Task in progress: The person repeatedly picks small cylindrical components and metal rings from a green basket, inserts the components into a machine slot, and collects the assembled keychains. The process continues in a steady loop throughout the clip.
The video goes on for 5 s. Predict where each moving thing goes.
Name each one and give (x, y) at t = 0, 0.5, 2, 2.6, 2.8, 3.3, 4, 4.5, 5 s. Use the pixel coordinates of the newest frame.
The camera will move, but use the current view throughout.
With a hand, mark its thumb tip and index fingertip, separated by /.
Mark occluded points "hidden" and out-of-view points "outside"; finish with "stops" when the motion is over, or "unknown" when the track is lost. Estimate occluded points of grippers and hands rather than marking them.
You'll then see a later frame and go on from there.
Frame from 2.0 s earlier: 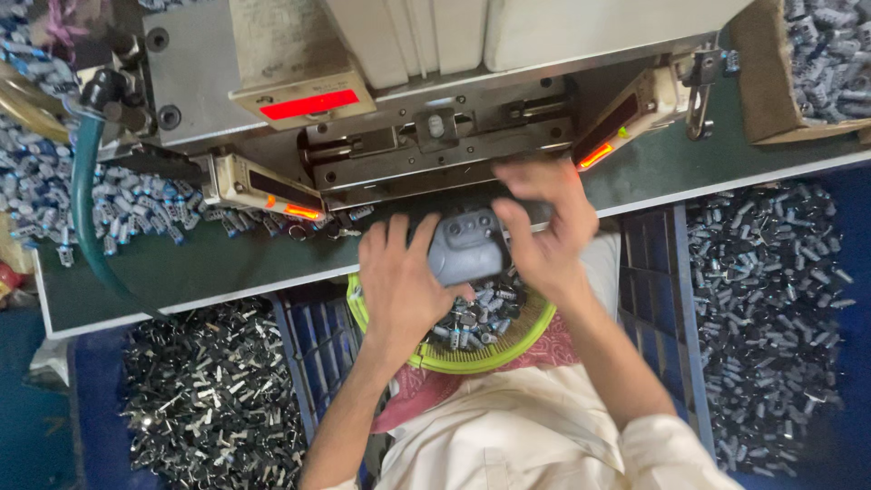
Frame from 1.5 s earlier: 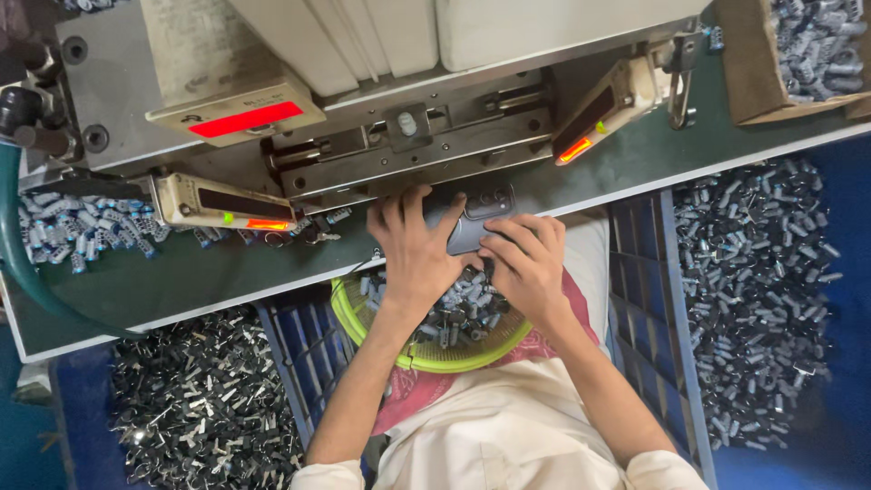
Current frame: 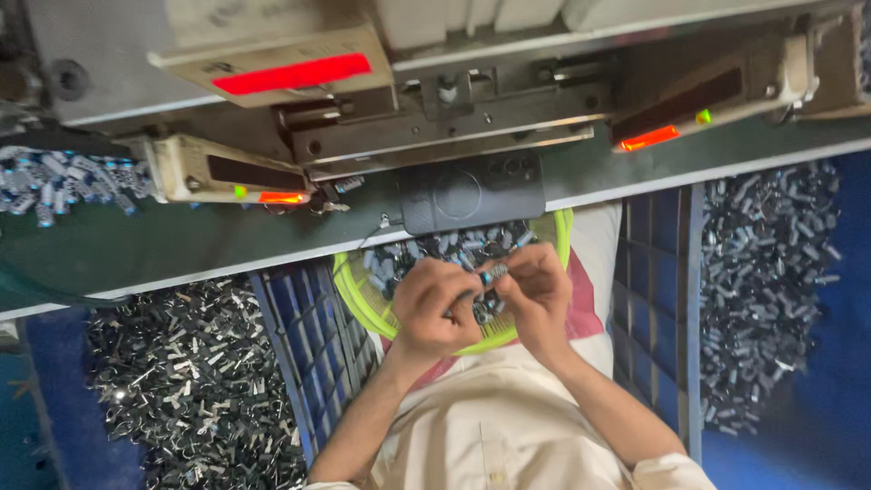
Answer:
grey and blue lock cylinder: (494, 274) (492, 121) (484, 71) hidden hidden hidden hidden hidden hidden
grey and blue lock cylinder: hidden hidden (501, 255) (475, 88) (469, 91) (473, 88) hidden hidden hidden
grey and blue lock cylinder: hidden hidden hidden hidden hidden (483, 278) (509, 255) (471, 77) (464, 85)
black-headed keys on a ring: (460, 297) (434, 293) hidden hidden hidden hidden hidden hidden hidden
black-headed keys on a ring: hidden hidden hidden hidden hidden hidden (468, 328) (450, 316) (433, 304)
left hand: (465, 283)/(471, 281) (449, 287)/(444, 278) (400, 359)/(399, 337) (429, 284)/(437, 268) (445, 279)/(462, 258) (471, 289)/(470, 274) (476, 330)/(469, 328) (408, 313)/(438, 319) (446, 314)/(436, 300)
right hand: (497, 280)/(513, 266) (509, 143)/(508, 135) (490, 256)/(503, 241) (489, 77)/(477, 71) (484, 79)/(466, 82) (497, 297)/(490, 283) (508, 264)/(519, 255) (468, 70)/(474, 74) (461, 297)/(458, 280)

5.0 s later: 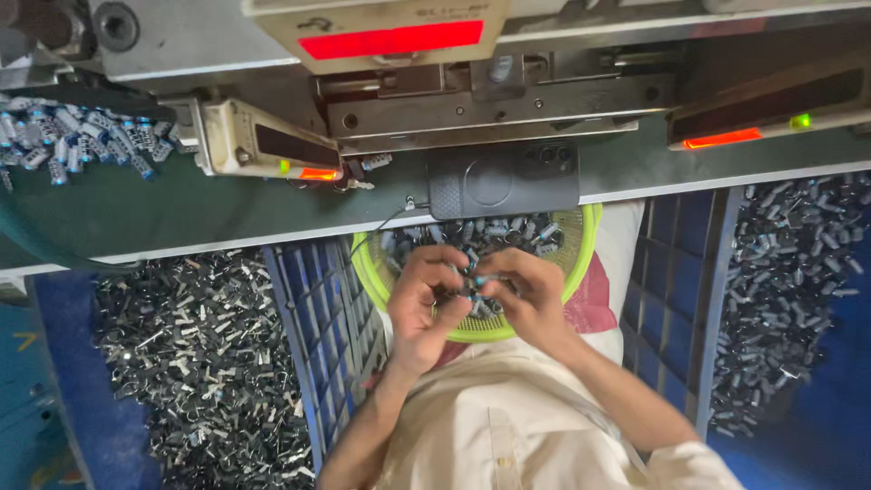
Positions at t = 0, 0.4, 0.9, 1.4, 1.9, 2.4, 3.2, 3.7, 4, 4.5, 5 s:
grey and blue lock cylinder: (482, 282) (492, 272) (520, 71) (495, 63) (499, 72) hidden hidden hidden hidden hidden hidden
grey and blue lock cylinder: hidden hidden hidden hidden (490, 292) (507, 281) hidden hidden (538, 45) (517, 56) (519, 49)
black-headed keys on a ring: hidden hidden hidden hidden (461, 293) (481, 298) hidden hidden (451, 296) (456, 295) (444, 286)
left hand: (463, 302)/(453, 287) (473, 289)/(470, 279) (457, 288)/(447, 271) (482, 238)/(490, 212) (485, 295)/(478, 269) (500, 293)/(492, 284) (510, 231)/(509, 239) (505, 286)/(500, 285) (482, 298)/(477, 298) (482, 299)/(477, 300) (435, 297)/(437, 298)
right hand: (477, 285)/(476, 268) (497, 274)/(518, 264) (544, 99)/(540, 81) (515, 75)/(517, 71) (487, 296)/(485, 277) (528, 283)/(529, 276) (618, 27)/(608, 22) (584, 45)/(579, 24) (552, 38)/(554, 27) (518, 46)/(531, 39) (474, 301)/(478, 257)

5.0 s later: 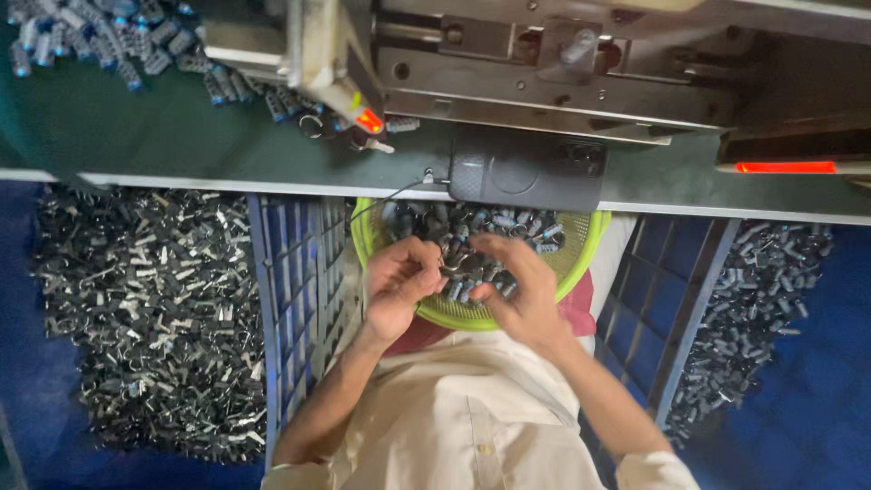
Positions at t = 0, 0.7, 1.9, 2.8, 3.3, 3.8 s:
grey and blue lock cylinder: hidden (479, 276) (573, 47) hidden hidden hidden
grey and blue lock cylinder: hidden hidden hidden (483, 272) (573, 49) (569, 50)
black-headed keys on a ring: (438, 268) (446, 278) (424, 261) (450, 277) (446, 300) (418, 305)
left hand: (428, 278)/(428, 279) (470, 287)/(464, 269) (444, 266)/(432, 250) (472, 278)/(467, 270) (477, 308)/(476, 298) (445, 311)/(437, 307)
right hand: (466, 288)/(478, 244) (500, 282)/(487, 269) (535, 207)/(532, 196) (483, 274)/(506, 265) (608, 73)/(613, 60) (497, 270)/(465, 240)

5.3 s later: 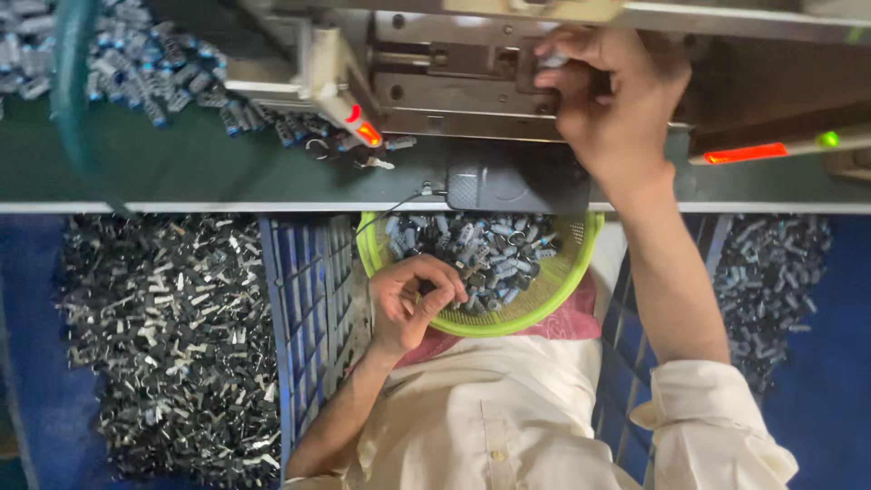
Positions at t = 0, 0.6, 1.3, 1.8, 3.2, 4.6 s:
grey and blue lock cylinder: hidden (477, 280) (592, 204) (555, 56) hidden hidden
grey and blue lock cylinder: hidden hidden hidden hidden (472, 282) (536, 68)
black-headed keys on a ring: hidden hidden hidden (424, 300) (445, 289) (419, 290)
left hand: (451, 292)/(450, 290) (466, 287)/(461, 264) (459, 310)/(451, 302) (449, 320)/(439, 306) (461, 284)/(458, 268) (445, 296)/(446, 295)
right hand: (562, 54)/(564, 45) (473, 286)/(482, 270) (577, 194)/(632, 200) (579, 55)/(582, 57) (480, 286)/(482, 272) (578, 69)/(555, 61)

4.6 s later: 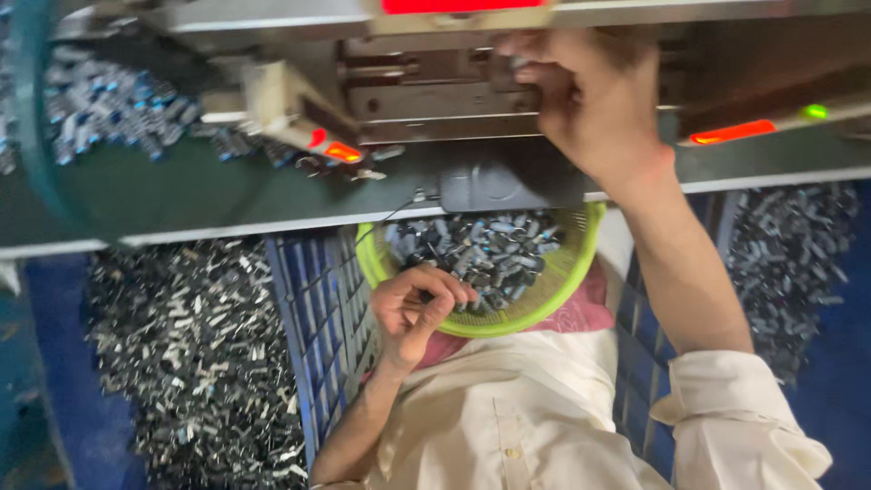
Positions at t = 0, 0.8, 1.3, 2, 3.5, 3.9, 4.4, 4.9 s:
grey and blue lock cylinder: hidden (495, 273) (560, 93) (529, 60) hidden hidden hidden hidden
grey and blue lock cylinder: hidden hidden hidden hidden hidden hidden (497, 276) (536, 214)
black-headed keys on a ring: (423, 295) (450, 286) (423, 312) (450, 286) hidden hidden hidden hidden
left hand: (449, 299)/(450, 297) (476, 284)/(474, 273) (430, 310)/(449, 319) (447, 293)/(443, 285) (439, 287)/(458, 258) (451, 248)/(460, 237) (482, 280)/(481, 272) (486, 314)/(463, 287)
right hand: (558, 60)/(532, 55) (496, 280)/(519, 269) (568, 100)/(571, 83) (471, 279)/(473, 256) (540, 73)/(526, 75) (549, 188)/(533, 178) (505, 279)/(523, 270) (535, 216)/(568, 192)

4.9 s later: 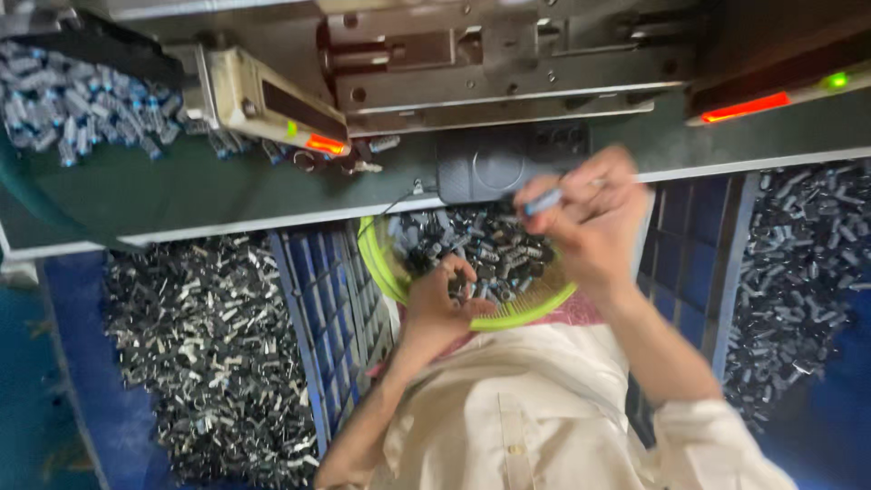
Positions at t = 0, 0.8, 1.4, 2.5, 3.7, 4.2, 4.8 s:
grey and blue lock cylinder: (542, 203) (523, 41) (523, 41) hidden hidden hidden hidden
grey and blue lock cylinder: hidden hidden hidden hidden (508, 261) (554, 182) (515, 40)
black-headed keys on a ring: (459, 287) (425, 271) (443, 300) hidden hidden hidden hidden
left hand: (493, 306)/(470, 279) (459, 262)/(447, 247) (459, 279)/(450, 275) (466, 249)/(461, 251) (486, 275)/(481, 264) (451, 272)/(443, 265) (450, 292)/(459, 294)
right hand: (539, 205)/(573, 179) (475, 295)/(487, 243) (482, 279)/(504, 256) (554, 47)/(552, 48) (508, 269)/(529, 255) (559, 183)/(576, 189) (539, 173)/(543, 154)

